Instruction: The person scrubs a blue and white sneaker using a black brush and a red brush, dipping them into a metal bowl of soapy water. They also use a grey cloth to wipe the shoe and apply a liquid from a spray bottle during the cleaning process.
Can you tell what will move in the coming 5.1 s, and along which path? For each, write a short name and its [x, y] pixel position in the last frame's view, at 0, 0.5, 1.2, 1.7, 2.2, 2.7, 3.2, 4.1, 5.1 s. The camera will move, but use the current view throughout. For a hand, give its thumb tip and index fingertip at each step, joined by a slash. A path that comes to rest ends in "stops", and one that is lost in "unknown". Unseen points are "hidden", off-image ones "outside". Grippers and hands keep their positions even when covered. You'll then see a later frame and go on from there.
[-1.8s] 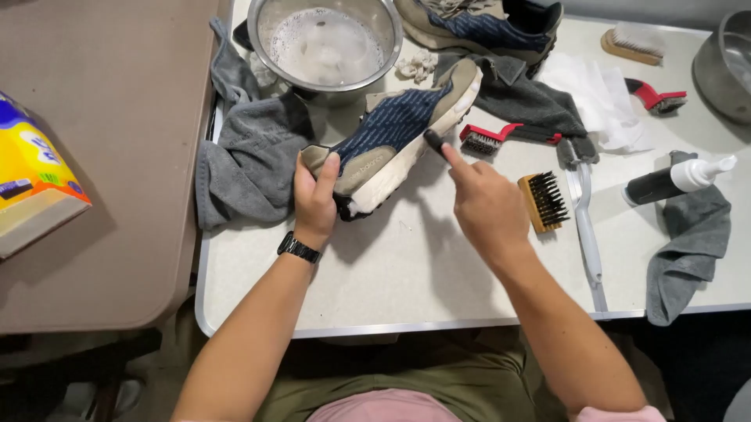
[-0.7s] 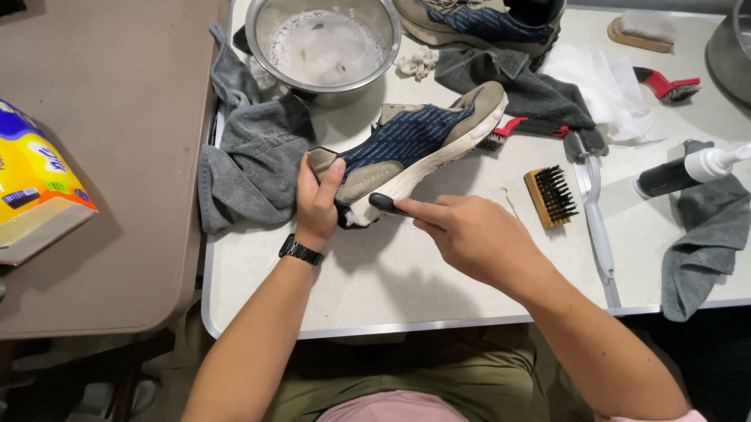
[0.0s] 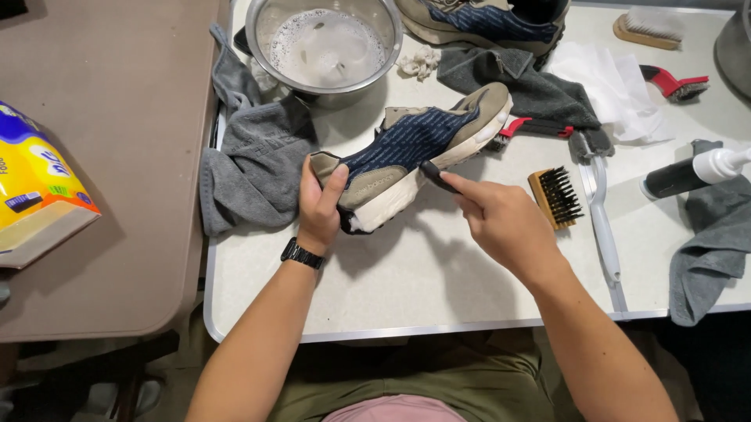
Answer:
black long-handled brush: [453, 188] [433, 207] [450, 202] [460, 183] [468, 172] [457, 182] [443, 194] [466, 166] [471, 182]
right hand: [464, 196]/[446, 177] [440, 220]/[422, 199] [455, 213]/[437, 193] [465, 201]/[452, 171] [471, 190]/[460, 160] [460, 195]/[446, 172] [447, 208]/[434, 182] [472, 186]/[458, 155] [470, 198]/[466, 160]

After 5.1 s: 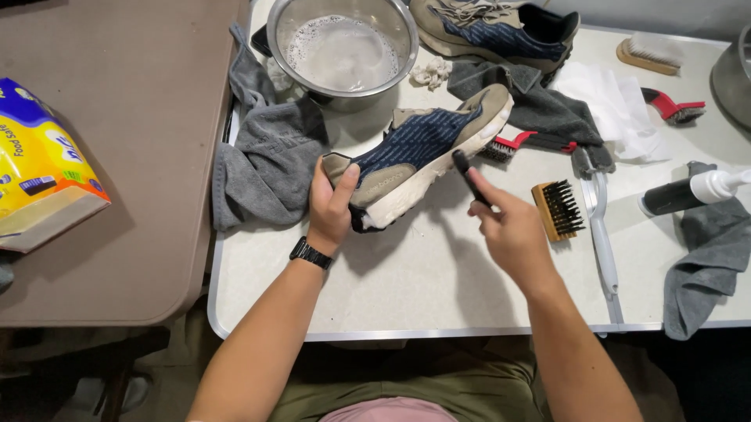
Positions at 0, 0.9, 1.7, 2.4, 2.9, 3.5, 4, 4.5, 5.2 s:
blue and beige sneaker: [418, 154] [419, 155] [417, 167] [423, 172] [424, 173] [404, 171] [399, 170] [421, 167] [429, 173]
black long-handled brush: [479, 191] [465, 202] [632, 147] [567, 133] [571, 128] [376, 13] [368, 24] [571, 85] [565, 135]
right hand: [477, 207]/[474, 169] [462, 217]/[455, 183] [643, 166]/[670, 147] [587, 102]/[601, 91] [600, 94]/[597, 73] outside/[380, 2] outside/[379, 13] [620, 32]/[602, 47] [596, 95]/[590, 97]

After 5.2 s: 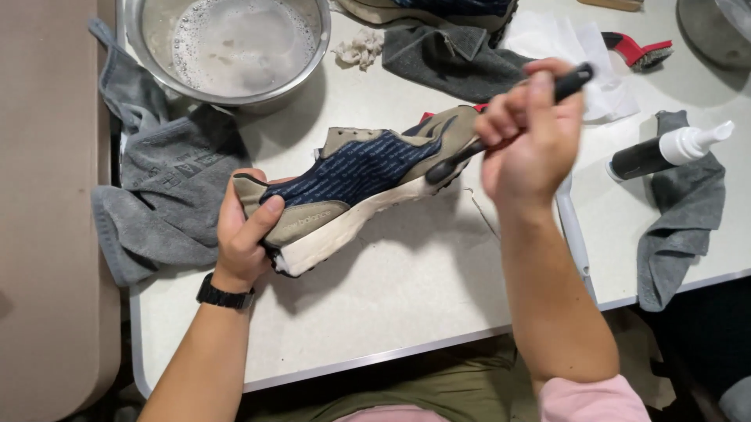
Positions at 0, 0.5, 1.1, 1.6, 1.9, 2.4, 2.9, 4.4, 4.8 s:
blue and beige sneaker: [361, 183] [360, 177] [361, 182] [362, 178] [361, 185] [345, 182] [345, 193] stops
black long-handled brush: [508, 125] [447, 187] [456, 188] [444, 200] [516, 148] [491, 169] [449, 238] [400, 284] [419, 263]
left hand: [276, 202]/[264, 191] [279, 196]/[268, 192] [281, 197]/[272, 191] [283, 191]/[269, 188] [283, 197]/[266, 192] [276, 212]/[234, 213] [275, 223]/[260, 230] stops
right hand: [539, 73]/[533, 75] [474, 160]/[469, 157] [490, 163]/[476, 161] [484, 177]/[475, 170] [569, 105]/[552, 100] [525, 160]/[513, 151] [452, 242]/[458, 231] [392, 289]/[389, 289] [428, 278]/[412, 268]

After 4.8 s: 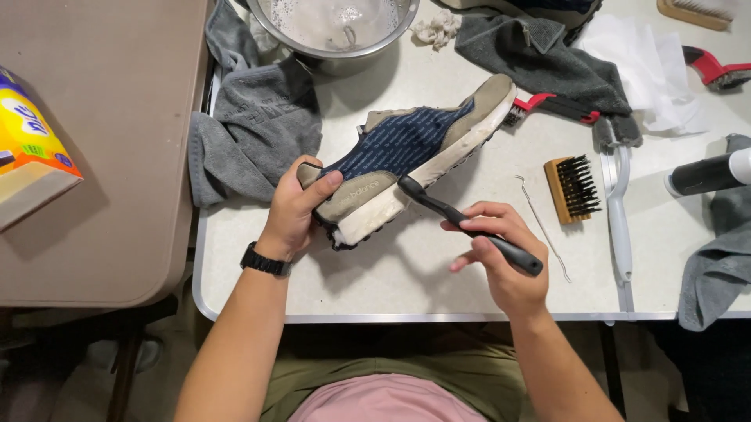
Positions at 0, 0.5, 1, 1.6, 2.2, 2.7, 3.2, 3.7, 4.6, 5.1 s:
black long-handled brush: [469, 224] [469, 224] [425, 232] [460, 206] [470, 190] [487, 176] [463, 197] [529, 182] [490, 202] [484, 206]
right hand: [477, 237]/[461, 229] [486, 249]/[481, 232] [419, 234]/[410, 220] [458, 212]/[445, 197] [469, 194]/[459, 177] [487, 180]/[478, 171] [426, 186]/[465, 197] [490, 174]/[503, 174] [454, 181]/[463, 193] [443, 183]/[455, 196]

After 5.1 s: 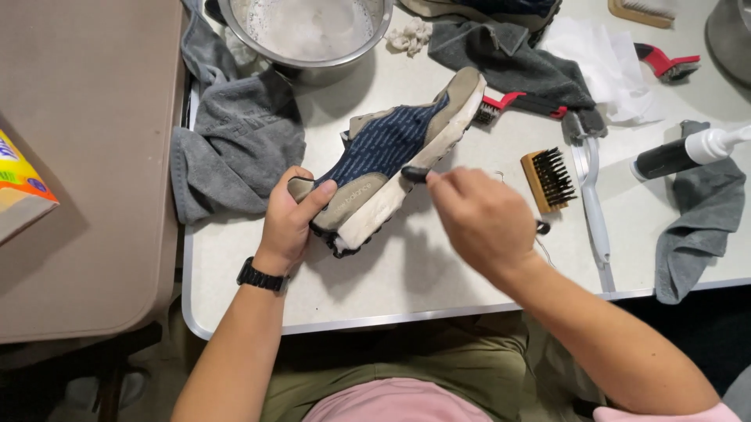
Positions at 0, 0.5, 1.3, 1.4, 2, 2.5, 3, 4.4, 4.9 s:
blue and beige sneaker: [390, 158] [395, 165] [363, 249] [381, 251] [391, 248] [405, 240] [378, 228] stops
black long-handled brush: [475, 199] [546, 148] [508, 192] [514, 182] [555, 156] [624, 130] [522, 58] [449, 113] [463, 120]
left hand: [335, 179]/[315, 192] [337, 185]/[312, 191] [298, 284]/[276, 224] [327, 285]/[325, 189] [434, 303]/[420, 192] [425, 228]/[430, 158] [397, 214]/[410, 167] [400, 208]/[420, 169] [399, 212]/[421, 164]
right hand: [434, 180]/[446, 192] [513, 133]/[513, 127] [515, 213]/[513, 175] [524, 203]/[533, 173] [568, 182]/[580, 176] [681, 113]/[667, 106] outside/[532, 33] [439, 55]/[452, 109] [467, 46]/[476, 98]

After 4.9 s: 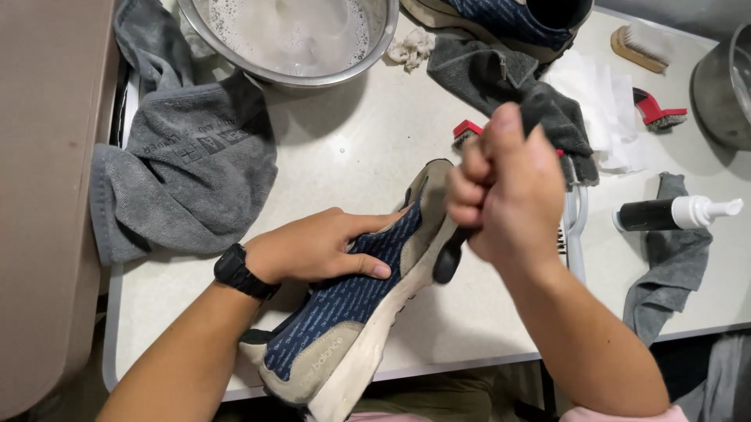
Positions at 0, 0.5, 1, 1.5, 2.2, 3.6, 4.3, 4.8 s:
black long-handled brush: [485, 193] [509, 182] [525, 227] [513, 225] [484, 219] [549, 206] [488, 293] [504, 285]
right hand: [506, 111]/[500, 164] [525, 110]/[515, 154] [572, 180]/[542, 212] [561, 178]/[531, 201] [503, 169]/[498, 196] [550, 214]/[555, 182] [460, 312]/[474, 294] [475, 301]/[479, 277]

